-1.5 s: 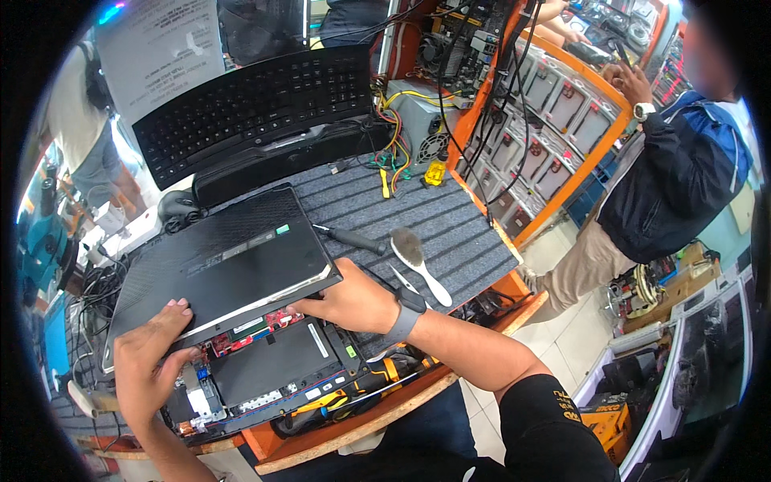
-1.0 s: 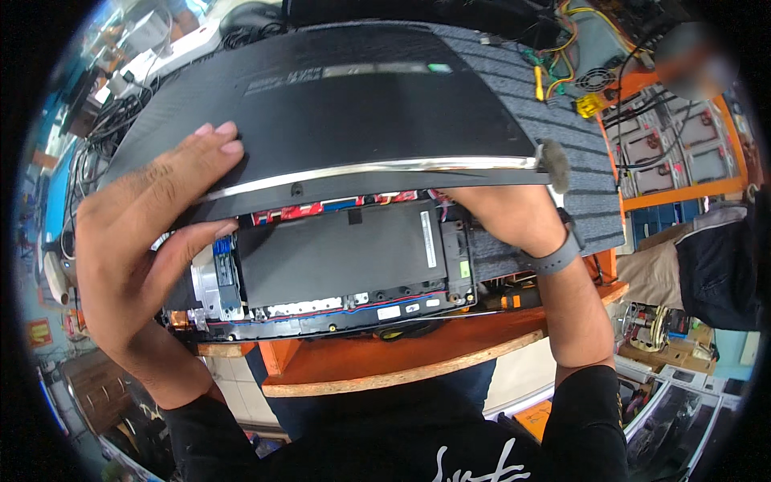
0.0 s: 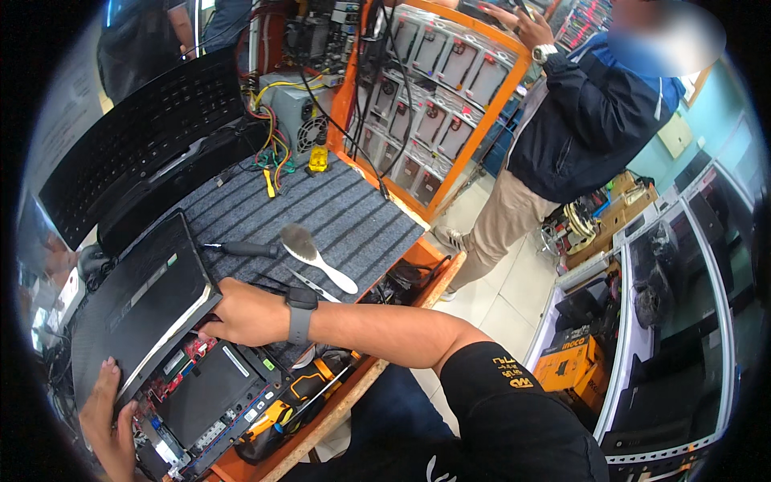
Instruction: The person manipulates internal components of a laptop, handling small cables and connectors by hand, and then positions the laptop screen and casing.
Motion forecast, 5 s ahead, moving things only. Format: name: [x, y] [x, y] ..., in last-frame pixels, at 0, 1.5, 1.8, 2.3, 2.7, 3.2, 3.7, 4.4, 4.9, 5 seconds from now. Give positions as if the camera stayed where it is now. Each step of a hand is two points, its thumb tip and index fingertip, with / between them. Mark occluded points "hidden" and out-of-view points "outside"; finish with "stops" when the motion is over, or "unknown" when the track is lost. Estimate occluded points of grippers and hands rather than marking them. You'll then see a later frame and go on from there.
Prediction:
black laptop bottom cover with silver trim: [142, 304] [145, 336] stops
right hand: [209, 334]/[196, 318] [235, 325]/[223, 317] [226, 323]/[221, 310] [223, 328]/[214, 315] [225, 330]/[222, 313] [232, 331]/[228, 314] [232, 333]/[228, 315] [237, 330]/[231, 316] [226, 332]/[228, 318] [227, 333]/[228, 318]

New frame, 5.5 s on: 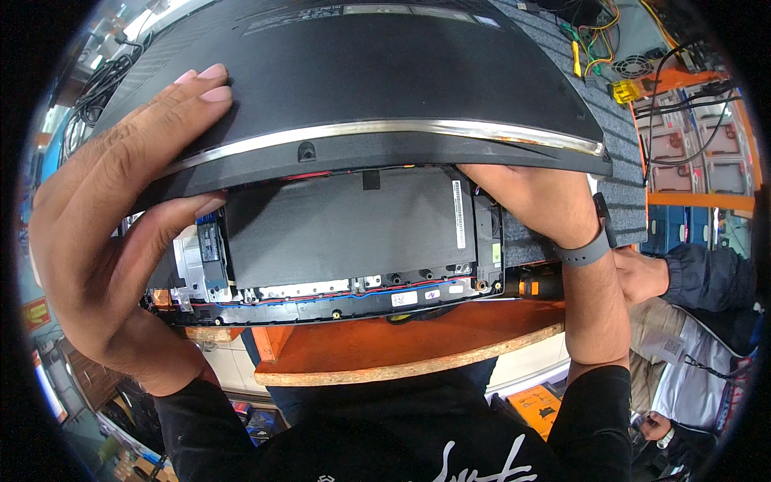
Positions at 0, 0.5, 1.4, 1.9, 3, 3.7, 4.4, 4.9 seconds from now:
black laptop bottom cover with silver trim: [341, 67] [350, 64] [364, 62] [361, 59] [363, 60] [357, 60] [356, 62] [341, 68]
left hand: [163, 200]/[197, 102] [156, 196]/[195, 107] [166, 189]/[201, 104] [167, 186]/[198, 104] [173, 192]/[202, 104] [179, 199]/[209, 107] [178, 200]/[209, 110] [183, 200]/[213, 98]
right hand: [454, 167]/[460, 147] [542, 164]/[547, 137] [535, 222]/[535, 208] [523, 219]/[531, 212] [532, 214]/[533, 200] [540, 205]/[540, 194] [530, 207]/[533, 198] [467, 166]/[469, 145]

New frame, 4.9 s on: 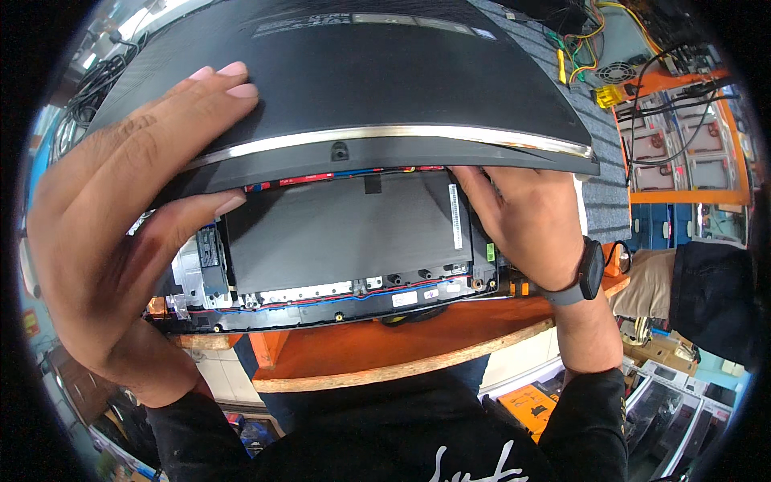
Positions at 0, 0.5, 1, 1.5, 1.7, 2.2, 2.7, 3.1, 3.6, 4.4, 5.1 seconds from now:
left hand: [185, 203]/[222, 98] [188, 205]/[236, 111] [188, 206]/[229, 106] [193, 207]/[233, 107] [193, 205]/[233, 105] [190, 211]/[234, 113] [191, 207]/[228, 101] [192, 205]/[230, 102] unknown
right hand: [459, 170]/[461, 151] [457, 167]/[459, 148] [460, 169]/[457, 146] [461, 167]/[457, 149] [463, 170]/[456, 152] [467, 183]/[462, 161] [459, 178]/[459, 158] [458, 179]/[466, 159] [457, 181]/[468, 164] [454, 180]/[459, 169] [454, 179]/[466, 163]

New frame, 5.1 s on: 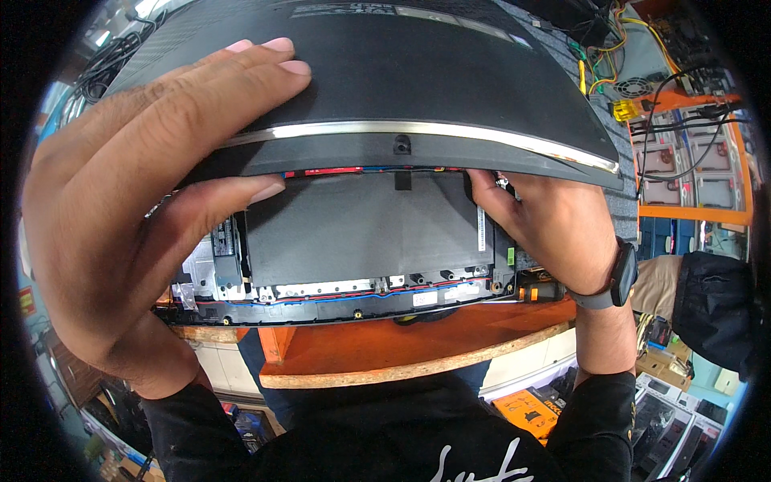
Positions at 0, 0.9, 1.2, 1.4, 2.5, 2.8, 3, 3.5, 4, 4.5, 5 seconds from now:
black laptop bottom cover with silver trim: [396, 66] [399, 67] [400, 69] [399, 68] [399, 69] [394, 73] [395, 54] [386, 44] outside outside outside
left hand: [222, 188]/[271, 71] [226, 183]/[279, 73] [220, 190]/[277, 77] [218, 190]/[271, 82] [222, 189]/[278, 75] [210, 194]/[266, 81] [206, 170]/[261, 61] [185, 181]/[212, 68] [203, 142]/[233, 40] [235, 118]/[254, 25] [249, 115]/[267, 22]
right hand: [479, 181]/[492, 167] [479, 177]/[494, 173] [480, 176]/[496, 171] [480, 178]/[495, 172] [484, 185]/[491, 160] [504, 182]/[508, 169] [556, 184]/[557, 167] [546, 194]/[545, 187] [518, 197]/[517, 192] [499, 171]/[501, 173] [505, 181]/[504, 183]

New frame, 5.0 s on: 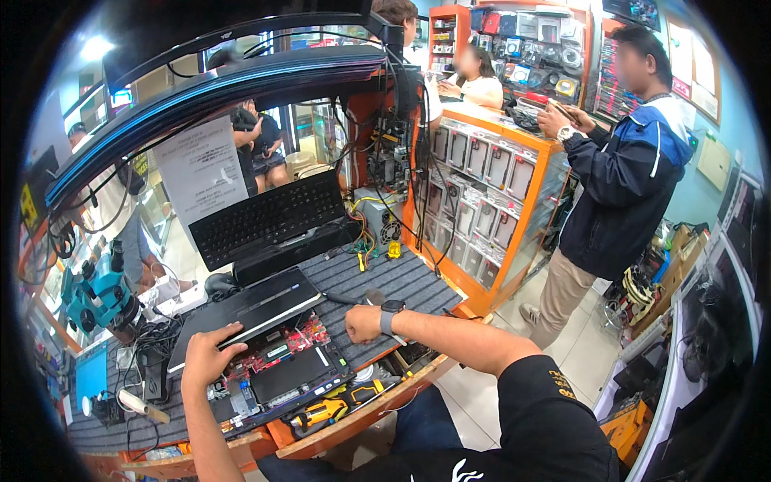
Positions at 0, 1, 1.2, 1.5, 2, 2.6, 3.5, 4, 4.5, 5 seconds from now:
black laptop bottom cover with silver trim: [245, 313] [248, 317] [254, 316] [253, 316] [252, 317] [250, 319] [252, 320] [253, 319] [253, 318] [263, 313]
right hand: [356, 339]/[359, 340] [358, 337]/[359, 336] [363, 333]/[364, 333] [364, 342]/[364, 338] [363, 342]/[363, 338] [364, 344]/[364, 339] [361, 336]/[363, 333] [360, 335]/[361, 333] [348, 323]/[348, 320] [383, 324]/[384, 323]

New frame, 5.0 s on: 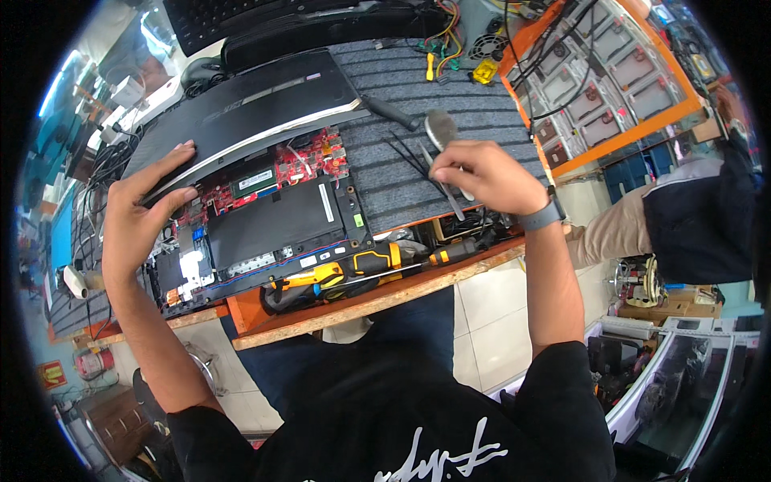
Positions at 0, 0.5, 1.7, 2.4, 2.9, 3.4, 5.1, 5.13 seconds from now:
black laptop bottom cover with silver trim: [241, 114] [254, 107] [245, 134] [248, 132] [250, 131] [257, 127] [251, 132] [251, 132]
small ribbon cable with blue tip: hidden hidden hidden hidden [364, 192] [388, 192] hidden hidden
left hand: [188, 194]/[189, 150] [179, 195]/[182, 149] [188, 213]/[189, 159] unknown
right hand: [442, 174]/[444, 171] [402, 186]/[400, 180] [323, 173]/[339, 162] [324, 178]/[337, 160] [381, 151]/[386, 139] [407, 207]/[408, 197] [386, 181]/[387, 174] [383, 178]/[382, 170]

